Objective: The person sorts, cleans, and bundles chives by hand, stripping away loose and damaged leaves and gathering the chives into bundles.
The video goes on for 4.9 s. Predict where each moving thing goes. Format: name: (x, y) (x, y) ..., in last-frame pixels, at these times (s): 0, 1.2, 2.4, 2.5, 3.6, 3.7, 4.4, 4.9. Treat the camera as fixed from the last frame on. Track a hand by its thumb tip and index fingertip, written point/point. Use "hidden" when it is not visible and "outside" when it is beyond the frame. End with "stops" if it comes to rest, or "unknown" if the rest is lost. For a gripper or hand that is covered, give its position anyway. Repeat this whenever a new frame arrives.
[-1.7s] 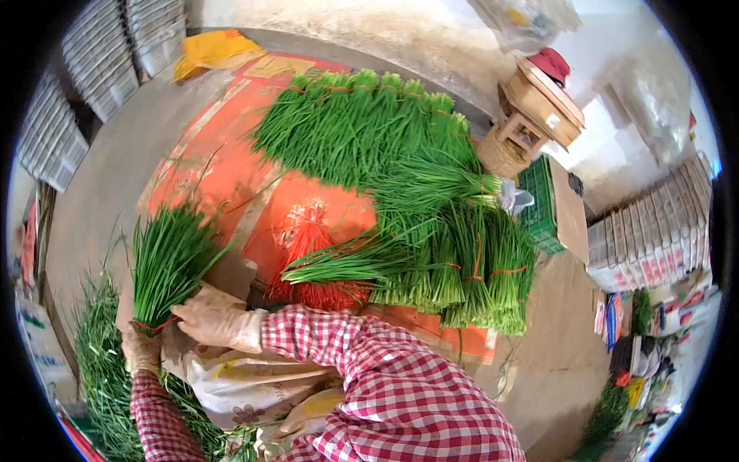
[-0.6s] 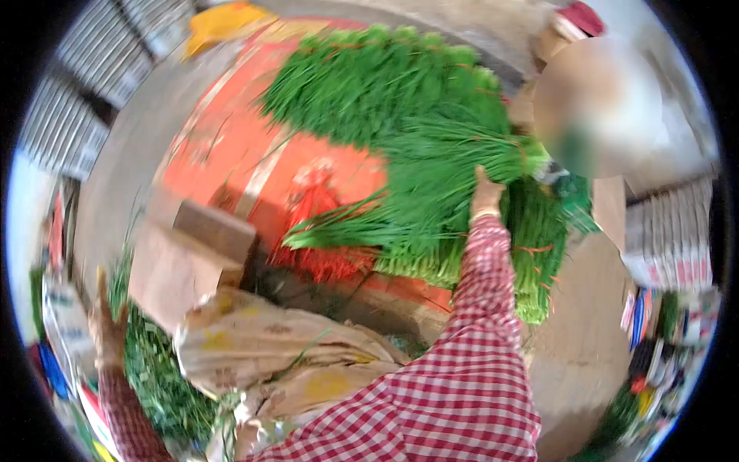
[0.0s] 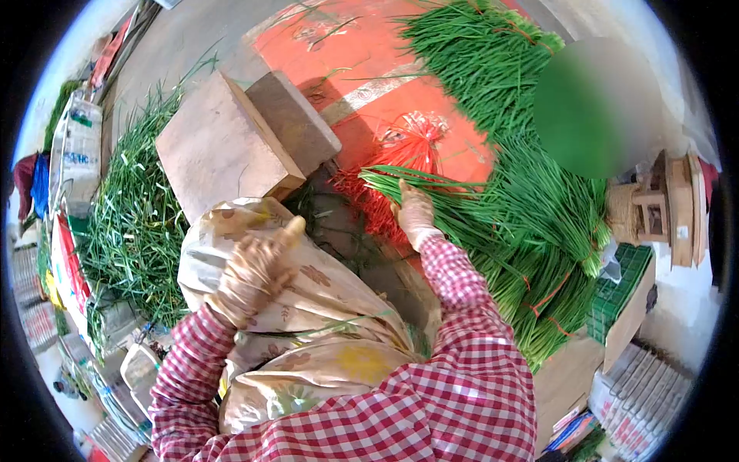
small bunch of chives: (436, 199) (320, 244) (292, 292) (282, 290) (280, 291) (282, 295) (259, 276) (243, 276)
red tie string: hidden hidden hidden hidden hidden hidden (200, 181) (142, 202)
left hand: (286, 271)/(295, 218) (333, 240)/(321, 219) (248, 252)/(268, 267) (237, 257)/(254, 283) (249, 254)/(265, 281) (252, 253)/(266, 277) (235, 260)/(244, 257) (202, 248)/(214, 251)
right hand: (391, 205)/(404, 178) (318, 265)/(319, 234) (338, 260)/(338, 267) (398, 240)/(408, 237) (433, 149)/(443, 149) (417, 230)/(422, 219) (185, 144)/(195, 145) (195, 218)/(200, 212)

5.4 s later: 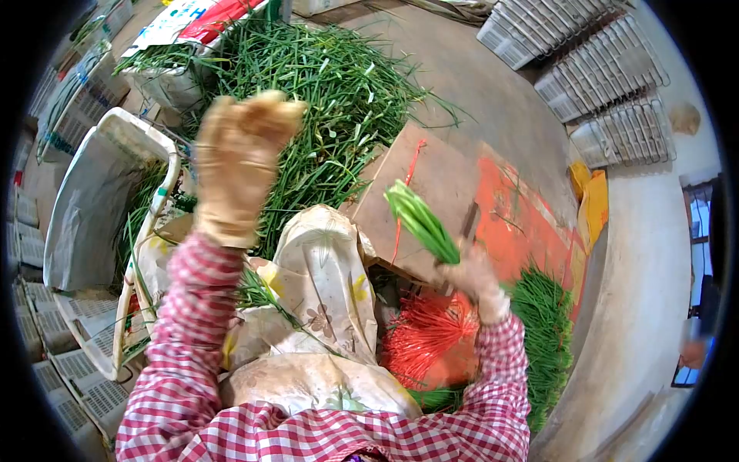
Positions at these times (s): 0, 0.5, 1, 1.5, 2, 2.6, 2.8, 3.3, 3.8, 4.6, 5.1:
small bunch of chives: (436, 237) (425, 187) (433, 189) stops
white plastic crate with liner: (113, 231) (108, 240) (109, 243) (137, 239) (137, 236) (140, 234) (142, 234) (140, 235) (141, 234) (122, 243) (122, 243)
large bunch of chives: hidden (138, 228) (138, 228) (138, 228) (138, 228) (143, 211) (144, 211) (156, 221) (132, 219) (59, 209) (76, 164)
left hand: (216, 106)/(264, 99) (71, 355)/(80, 345) (59, 302)/(67, 298) (163, 230)/(154, 216) (187, 245)/(169, 222) (155, 215)/(133, 194) (150, 212)/(139, 204) (169, 224)/(151, 212) (131, 231)/(130, 218) (62, 206)/(73, 187) (114, 137)/(89, 146)
right hand: (436, 264)/(445, 240) (399, 202)/(419, 162) (196, 140)/(206, 108) (160, 167)/(158, 127) (159, 167)/(153, 127) (161, 167)/(156, 127) (162, 166)/(155, 128) (161, 165)/(150, 127) (163, 163)/(155, 125) (74, 238)/(75, 195) (91, 155)/(95, 146)

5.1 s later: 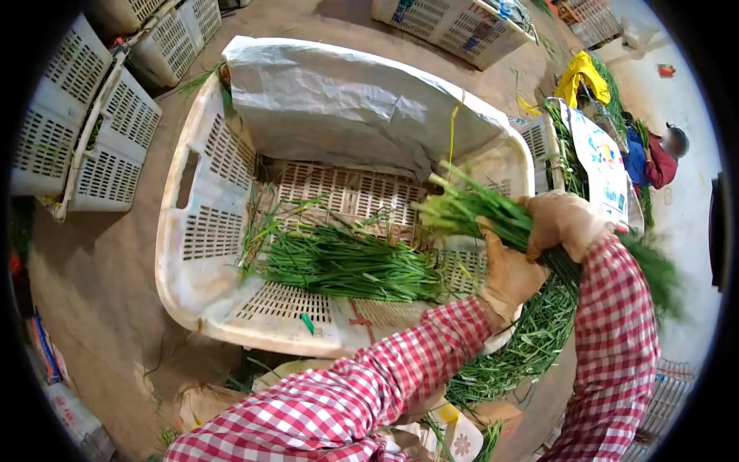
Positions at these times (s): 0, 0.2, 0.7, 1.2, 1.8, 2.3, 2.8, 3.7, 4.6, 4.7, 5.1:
large bunch of chives: (531, 229) (496, 207) (462, 226) (536, 325) (350, 398) (348, 388) (325, 376) stops
left hand: (530, 240)/(532, 207) (437, 231)/(482, 221) (440, 213)/(482, 214) outside/(496, 406) outside/(304, 461) outside/(299, 458) (278, 452)/(284, 440) (268, 457)/(277, 442) (272, 460)/(280, 437) stops
right hand: (536, 257)/(526, 211) (448, 222)/(460, 194) (482, 250)/(486, 220) outside/(496, 414) outside/(492, 440) outside/(488, 459) (502, 407)/(495, 404) outside (498, 418)/(492, 412) (528, 400)/(530, 396) outside/(431, 454)

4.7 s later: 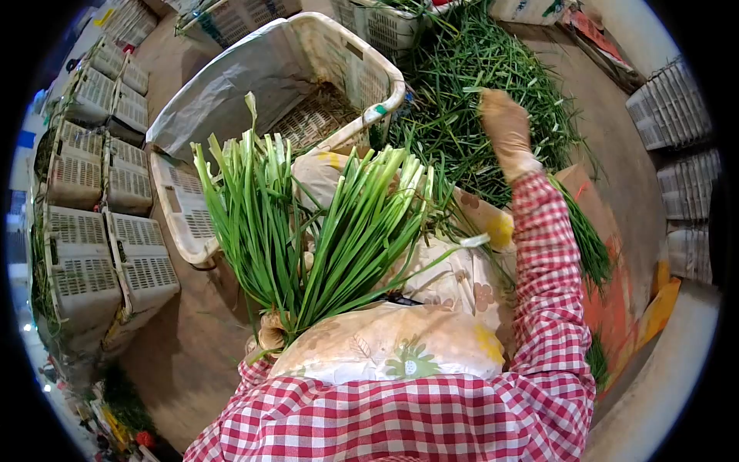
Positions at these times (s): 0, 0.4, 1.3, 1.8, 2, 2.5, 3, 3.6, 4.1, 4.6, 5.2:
large bunch of chives: (303, 237) (302, 235) (345, 225) (351, 221) hidden hidden hidden hidden hidden (372, 225) (358, 224)
left hand: (282, 323)/(290, 301) (281, 324)/(289, 299) (316, 316)/(329, 270) (313, 316)/(328, 268) unknown
right hand: (475, 101)/(483, 101) (410, 233)/(405, 209) (490, 101)/(502, 116) (518, 50)/(509, 48) (405, 133)/(417, 137) (492, 73)/(470, 79) (457, 118)/(428, 110) (382, 160)/(370, 118) (384, 163)/(382, 161) (409, 123)/(406, 113) (531, 44)/(527, 45)

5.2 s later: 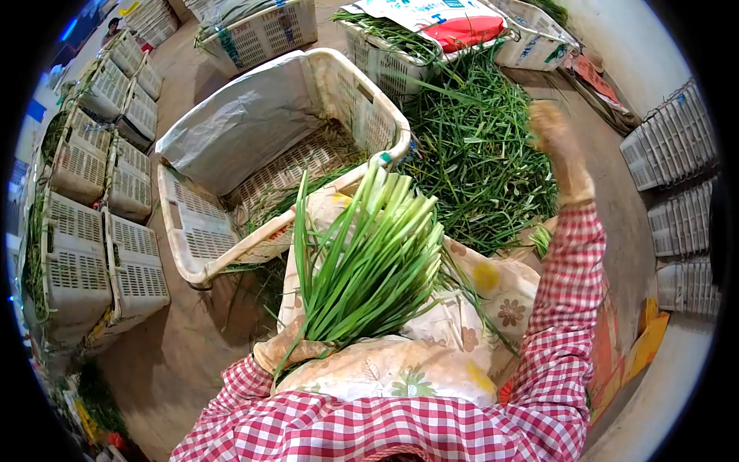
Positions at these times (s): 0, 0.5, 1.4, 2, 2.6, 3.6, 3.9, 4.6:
large bunch of chives: (360, 266) (375, 268) (364, 268) (366, 271) (373, 274) (329, 263) (351, 248) hidden
left hand: (325, 351)/(334, 304) (329, 346)/(342, 306) (335, 340)/(349, 313) (320, 353)/(335, 332) (326, 349)/(342, 332) (295, 295)/(317, 277) (328, 267)/(356, 254) unknown
right hand: (533, 105)/(528, 104) (431, 180)/(433, 178) (408, 229)/(399, 224) (452, 182)/(444, 189) (449, 218)/(439, 190) (461, 248)/(454, 246) (379, 309)/(387, 288) (627, 190)/(625, 166)

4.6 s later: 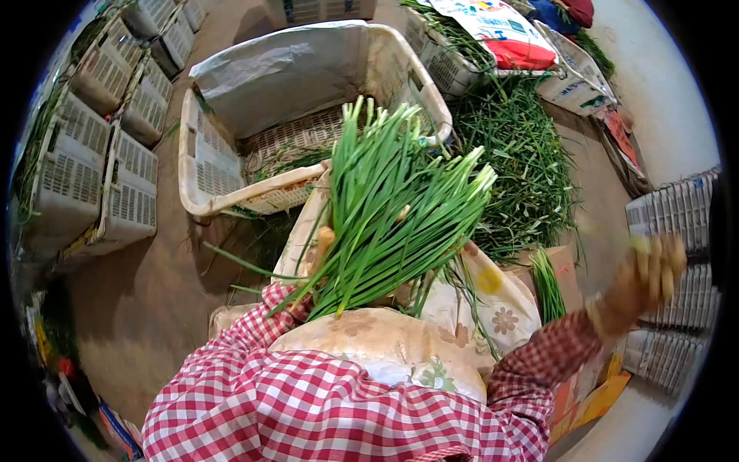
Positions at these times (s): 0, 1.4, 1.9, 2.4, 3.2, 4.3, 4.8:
right hand: (639, 227)/(640, 210) (455, 174)/(472, 148) (458, 167)/(456, 153) (561, 131)/(579, 119) (487, 176)/(483, 171) (569, 160)/(567, 159) (481, 197)/(475, 208)

